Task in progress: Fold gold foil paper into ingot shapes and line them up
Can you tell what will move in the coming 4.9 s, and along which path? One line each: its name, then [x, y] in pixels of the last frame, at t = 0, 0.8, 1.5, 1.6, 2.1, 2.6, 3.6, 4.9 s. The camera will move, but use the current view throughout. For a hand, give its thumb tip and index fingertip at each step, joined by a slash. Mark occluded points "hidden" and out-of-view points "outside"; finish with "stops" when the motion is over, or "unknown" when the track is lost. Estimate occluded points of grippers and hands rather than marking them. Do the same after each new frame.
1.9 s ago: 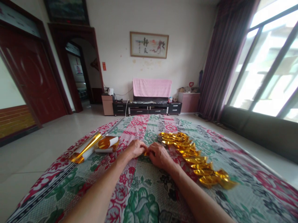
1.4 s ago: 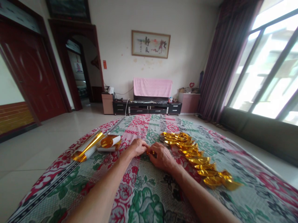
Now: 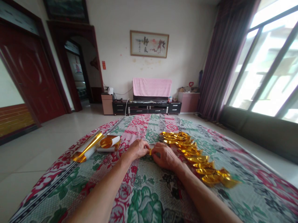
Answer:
right hand: [155, 154]/[153, 156] [154, 149]/[154, 152] [154, 149]/[155, 152] [154, 149]/[155, 152] [154, 149]/[154, 152] [154, 149]/[154, 152] [154, 150]/[153, 154] [155, 150]/[152, 149]

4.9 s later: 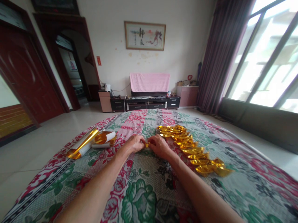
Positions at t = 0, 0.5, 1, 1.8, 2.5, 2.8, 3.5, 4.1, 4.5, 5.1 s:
left hand: [144, 146]/[145, 144] [144, 145]/[146, 145] [142, 144]/[145, 144] [141, 140]/[144, 139] [143, 142]/[148, 140] [144, 144]/[146, 146] [144, 144]/[147, 146] [144, 145]/[149, 146] [148, 146]/[149, 148] [147, 144]/[148, 146]

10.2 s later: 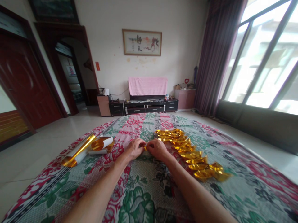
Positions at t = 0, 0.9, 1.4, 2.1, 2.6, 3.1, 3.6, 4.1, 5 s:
right hand: [149, 147]/[146, 148] [150, 149]/[146, 150] [149, 146]/[147, 150] [152, 149]/[148, 149] [153, 151]/[149, 151] [152, 145]/[149, 145] [152, 145]/[149, 145] [152, 148]/[148, 148] [151, 144]/[147, 145]

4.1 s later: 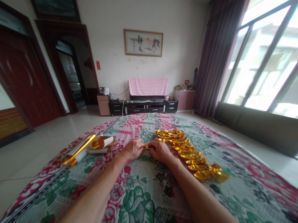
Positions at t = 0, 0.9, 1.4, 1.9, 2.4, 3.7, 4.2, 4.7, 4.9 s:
left hand: [144, 148]/[146, 150] [145, 145]/[147, 145] [145, 144]/[147, 144] [146, 144]/[147, 142] stops
right hand: [152, 148]/[148, 148] [151, 144]/[148, 145] [149, 144]/[146, 142] [149, 143]/[147, 141] [150, 143]/[146, 140] [147, 141]/[145, 137] [148, 142]/[146, 138] stops

